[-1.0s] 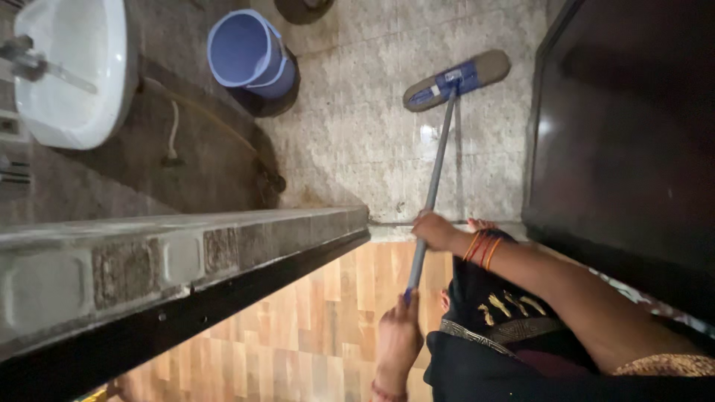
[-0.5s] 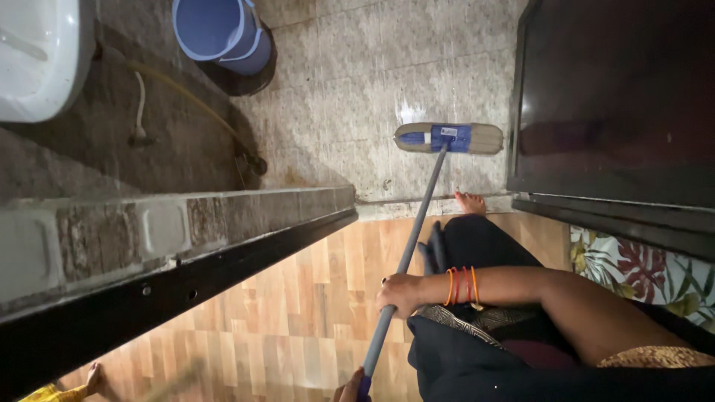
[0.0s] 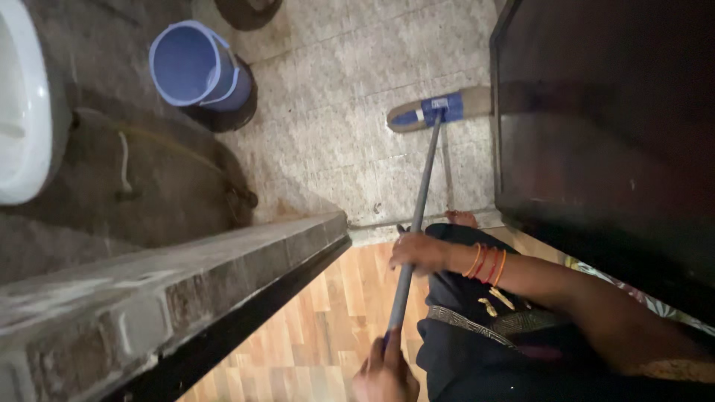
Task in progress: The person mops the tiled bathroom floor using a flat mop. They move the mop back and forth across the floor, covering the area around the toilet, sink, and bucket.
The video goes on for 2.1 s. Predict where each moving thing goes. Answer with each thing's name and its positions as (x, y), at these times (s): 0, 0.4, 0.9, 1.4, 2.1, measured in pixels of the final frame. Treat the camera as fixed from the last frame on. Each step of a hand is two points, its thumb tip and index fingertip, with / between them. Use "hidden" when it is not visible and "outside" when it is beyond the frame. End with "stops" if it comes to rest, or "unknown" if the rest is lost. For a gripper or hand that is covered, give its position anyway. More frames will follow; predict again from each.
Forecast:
flat mop with grey pole and blue head: (423, 192) (436, 91) (424, 126) (394, 269) (402, 153)
left hand: (397, 356)/(392, 327) (435, 232)/(431, 206) (400, 273)/(404, 247) outside/(359, 384) (393, 311)/(384, 270)
right hand: (411, 270)/(396, 268) (428, 171)/(420, 162) (414, 227)/(403, 216) (373, 383)/(365, 376) (396, 226)/(387, 221)

